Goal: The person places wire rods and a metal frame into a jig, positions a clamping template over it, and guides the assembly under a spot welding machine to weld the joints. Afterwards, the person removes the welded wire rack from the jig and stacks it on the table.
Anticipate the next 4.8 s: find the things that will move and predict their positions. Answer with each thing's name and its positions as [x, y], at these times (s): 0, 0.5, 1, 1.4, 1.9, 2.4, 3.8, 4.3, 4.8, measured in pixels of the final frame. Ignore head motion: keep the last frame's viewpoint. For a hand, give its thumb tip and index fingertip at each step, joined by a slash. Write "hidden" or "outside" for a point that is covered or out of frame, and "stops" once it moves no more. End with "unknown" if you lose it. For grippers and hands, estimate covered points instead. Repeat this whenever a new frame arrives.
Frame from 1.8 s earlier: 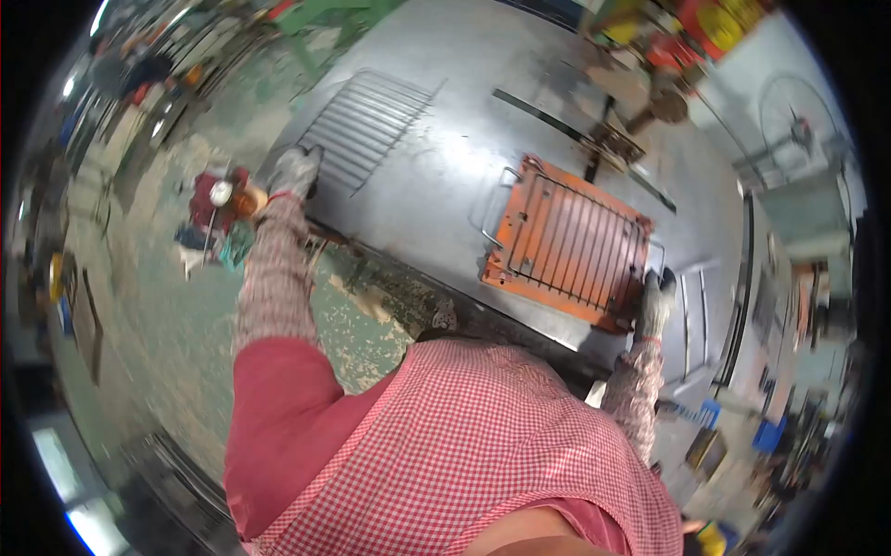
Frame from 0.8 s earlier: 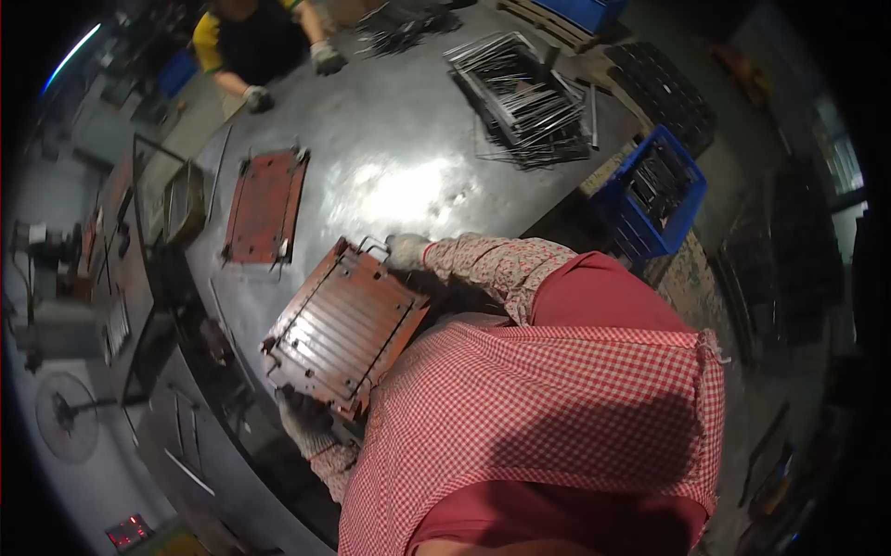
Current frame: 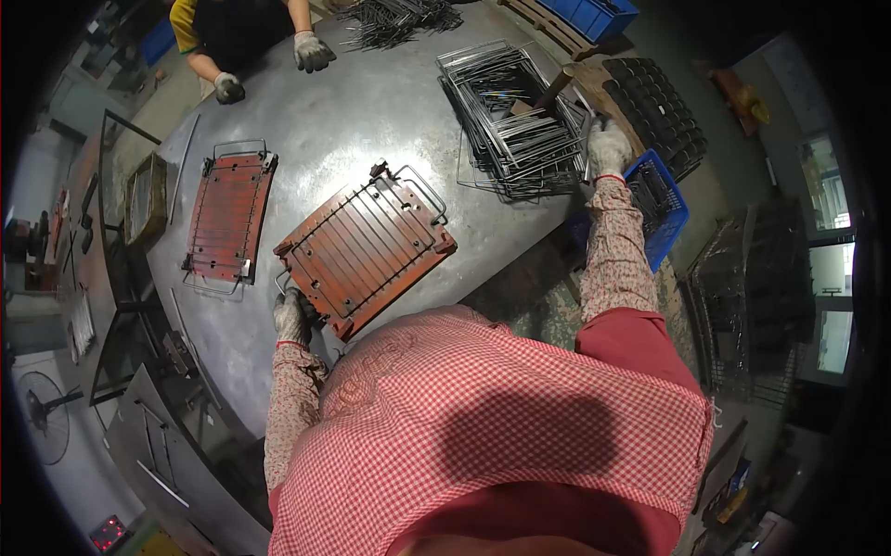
orange welding jig with handles: [365, 253] [361, 253] [352, 257] [352, 258] [351, 263] [331, 251] [194, 165] stops
orange welding jig with handles: [230, 218] [230, 218] [230, 218] [230, 218] [230, 218] [230, 218] [265, 405] [257, 367] [255, 369]
flat metal clamping template: [160, 452] [160, 452] [160, 452] [160, 452] [160, 452] [160, 452] [157, 484] [220, 392] [236, 385]
U-shaped wire frame: [557, 132] [479, 138] [431, 166] [418, 170] [363, 244] hidden hidden hidden hidden
left hand: [293, 288]/[294, 293] [292, 281]/[298, 287] [294, 284]/[297, 290] [294, 286]/[297, 290] [294, 290]/[301, 295] [314, 299]/[313, 305] [242, 427]/[249, 420] [239, 422]/[250, 414] [241, 420]/[243, 429]
right hand: [598, 117]/[605, 123] [503, 103]/[497, 106] [407, 89]/[420, 85] [373, 108]/[385, 102] [350, 196]/[366, 204] [392, 280]/[394, 286] [164, 437]/[159, 413] [235, 340]/[226, 324] [256, 314]/[266, 300]

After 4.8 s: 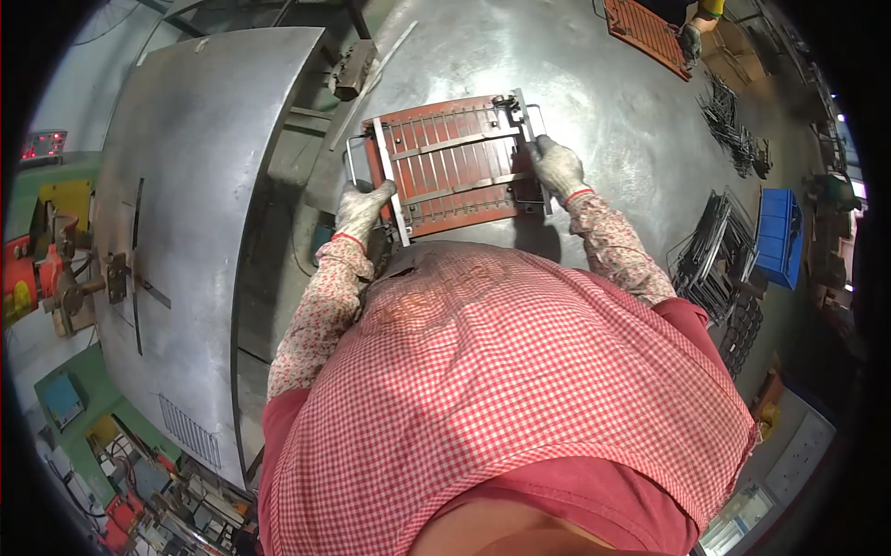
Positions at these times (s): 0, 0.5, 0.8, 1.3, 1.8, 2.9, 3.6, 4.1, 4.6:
orange welding jig with handles: [452, 167] [443, 169] [350, 172] [267, 292] [253, 269] [236, 306] [184, 327] [240, 281] [244, 268]
flat metal clamping template: [457, 164] [442, 167] [344, 175] [267, 276] [245, 259] [239, 283] [192, 307] [241, 263] [242, 250]
welded wire rack: [454, 167] [446, 166] [373, 160] [285, 241] [268, 222] [259, 268] [210, 284] [264, 237] [265, 225]
left hand: [392, 185]/[363, 189] [384, 191]/[357, 198] [288, 223]/[279, 232] [253, 339]/[257, 344] [235, 316]/[244, 323] [234, 354]/[241, 360] [238, 343]/[250, 328] [226, 333]/[214, 353] [234, 314]/[217, 331]
right hand: [527, 145]/[538, 147] [514, 139]/[534, 130] [455, 108]/[476, 97] [309, 147]/[328, 119] [272, 137]/[295, 116] [257, 193]/[273, 152] [200, 188]/[194, 138] [279, 148]/[291, 105] [273, 141]/[287, 107]

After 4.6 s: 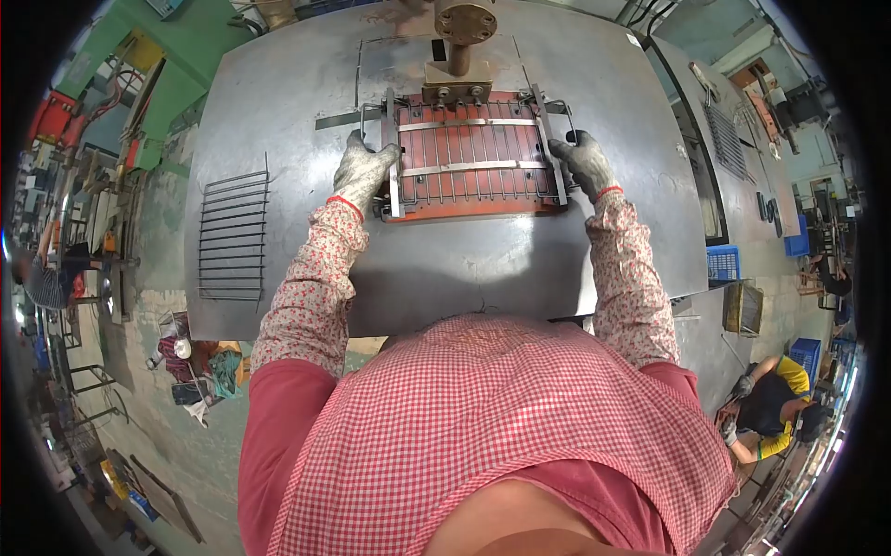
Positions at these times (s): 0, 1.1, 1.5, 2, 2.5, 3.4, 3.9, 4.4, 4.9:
orange welding jig with handles: [473, 156] [433, 163] [444, 178] [469, 208] [485, 216] [492, 221] [486, 217] [484, 218] [490, 212]
flat metal clamping template: [472, 146] [436, 146] [433, 161] [574, 202] [672, 214] [673, 236] stops
welded wire rack: [472, 153] [433, 159] [445, 174] [469, 208] [483, 215] [515, 220] [269, 261] [223, 247] [222, 253]
left hand: [396, 151]/[357, 136] [349, 159]/[327, 150] [361, 186]/[338, 178] [389, 136]/[361, 140] [394, 149]/[374, 151] [466, 98]/[446, 103] [223, 287]/[232, 278] [209, 283]/[222, 280] [224, 267]/[221, 279]
right hand: [553, 141]/[571, 138] [511, 145]/[537, 140] [523, 168]/[561, 148] [639, 202]/[644, 175] [693, 243]/[714, 244] [568, 138]/[572, 136] [568, 160]/[569, 140] [571, 164]/[571, 142] [579, 166]/[584, 151]

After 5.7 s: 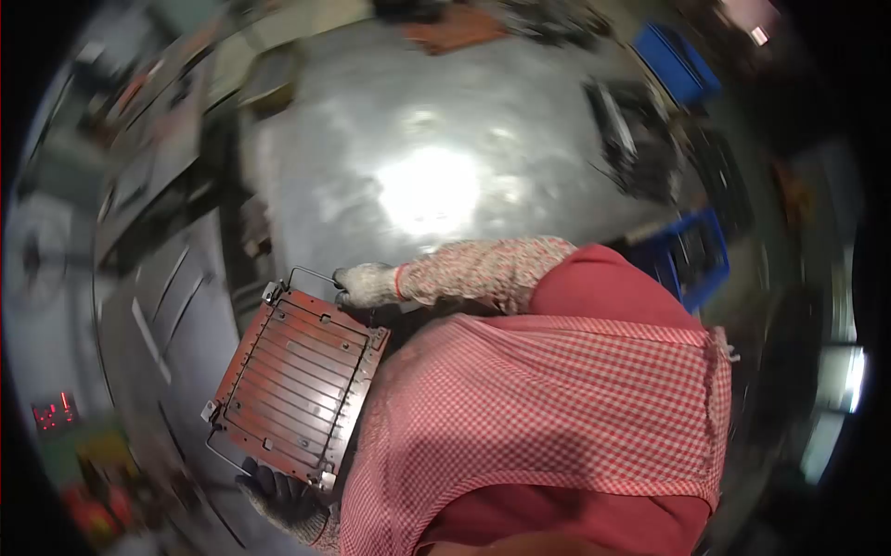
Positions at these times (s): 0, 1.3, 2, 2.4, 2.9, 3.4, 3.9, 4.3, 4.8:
orange welding jig with handles: [297, 385] [397, 209] [389, 208] [390, 208] [392, 209] [389, 211] [393, 190] [422, 138] [454, 96]
flat metal clamping template: [170, 303] [170, 303] [170, 303] [170, 303] [170, 303] [170, 303] [170, 303] [170, 303] [151, 336]
U-shaped wire frame: hidden [618, 84] [470, 141] [457, 139] [450, 150] [400, 203] hidden hidden hidden
left hand: [262, 479]/[267, 463] [330, 234]/[322, 242] [327, 232]/[323, 240] [327, 233]/[324, 240] [328, 233]/[325, 239] [318, 238]/[326, 243] [366, 266]/[366, 267] [258, 274]/[265, 277] [182, 308]/[186, 315]
right hand: [349, 294]/[352, 283] [694, 125]/[685, 123] [440, 70]/[456, 69] [423, 73]/[435, 68] [401, 87]/[414, 78] [459, 161]/[457, 175] [412, 225]/[422, 214] [409, 209]/[419, 209] [364, 182]/[368, 170]

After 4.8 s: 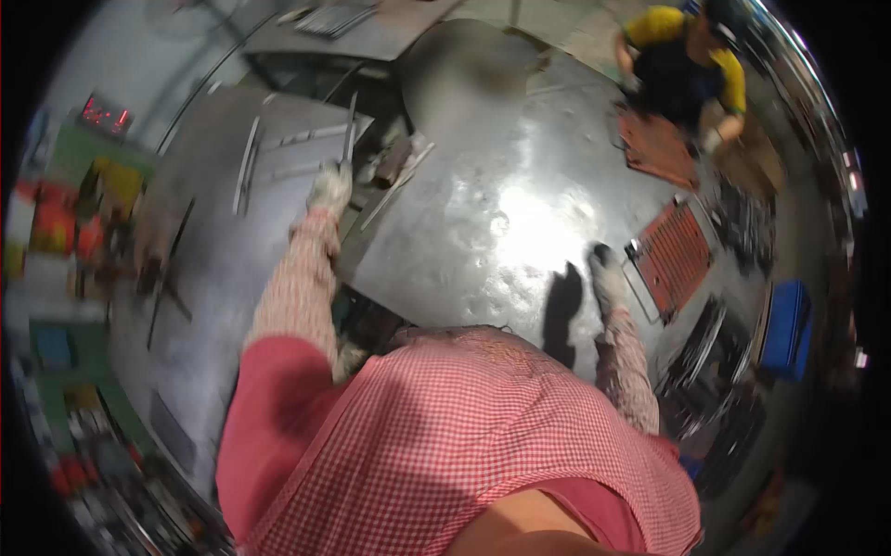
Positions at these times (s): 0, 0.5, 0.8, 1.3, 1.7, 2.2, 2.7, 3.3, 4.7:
orange welding jig with handles: [657, 147] [657, 147] [562, 167] [510, 238] [491, 253] [488, 255] [415, 280] [259, 296] [245, 274]
flat metal clamping template: [299, 156] [544, 218] [614, 238] [531, 241] [496, 249] [488, 253] [411, 282] [267, 286] [247, 267]
welded wire rack: hidden hidden hidden hidden [491, 255] [489, 256] [412, 281] [267, 286] [251, 270]
left hand: [347, 164]/[337, 170] [475, 270]/[473, 267] [506, 154]/[509, 167] [449, 214]/[442, 233] [436, 251]/[407, 246] [431, 251]/[407, 250] [337, 311]/[322, 309] [232, 337]/[235, 348] [210, 318]/[216, 334]
right hand: [590, 256]/[595, 248] [583, 256]/[581, 260] [657, 296]/[654, 302] [588, 253]/[585, 254] [553, 249]/[564, 246] [544, 256]/[571, 235] [491, 242]/[502, 236] [294, 221]/[310, 208] [264, 203]/[279, 193]

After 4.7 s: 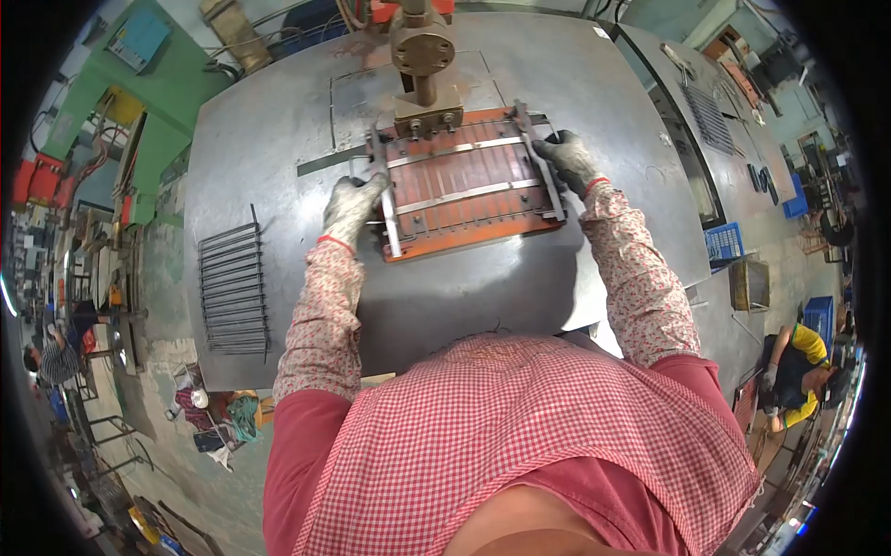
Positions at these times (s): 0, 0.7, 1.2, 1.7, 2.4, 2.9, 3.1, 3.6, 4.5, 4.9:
orange welding jig with handles: [466, 183] [417, 193] [415, 171] [447, 198] [470, 181] [444, 189] [417, 196] [428, 208] [449, 235] [465, 254]
flat metal clamping template: [464, 174] [416, 184] [412, 168] [442, 194] [464, 173] [439, 177] [413, 182] [424, 199] [642, 191] [639, 204]
welded wire rack: [465, 181] [417, 190] [414, 171] [445, 195] [467, 177] [442, 185] [415, 192] [427, 205] [447, 231] [462, 249]
left hand: [381, 179]/[360, 194] [318, 188]/[315, 207] [444, 274]/[443, 253] [367, 205]/[328, 197] [393, 178]/[360, 172] [360, 189]/[339, 183] [330, 198]/[314, 194] [342, 216]/[330, 216] [361, 184]/[336, 191] [369, 202]/[350, 210]
right hand: [532, 143]/[543, 148] [484, 147]/[504, 145] [485, 136]/[508, 106] [522, 161]/[547, 141] [543, 146]/[561, 135] [514, 149]/[537, 141] [487, 157]/[514, 144] [500, 175]/[529, 154] [695, 215]/[700, 208] [515, 158]/[525, 147]

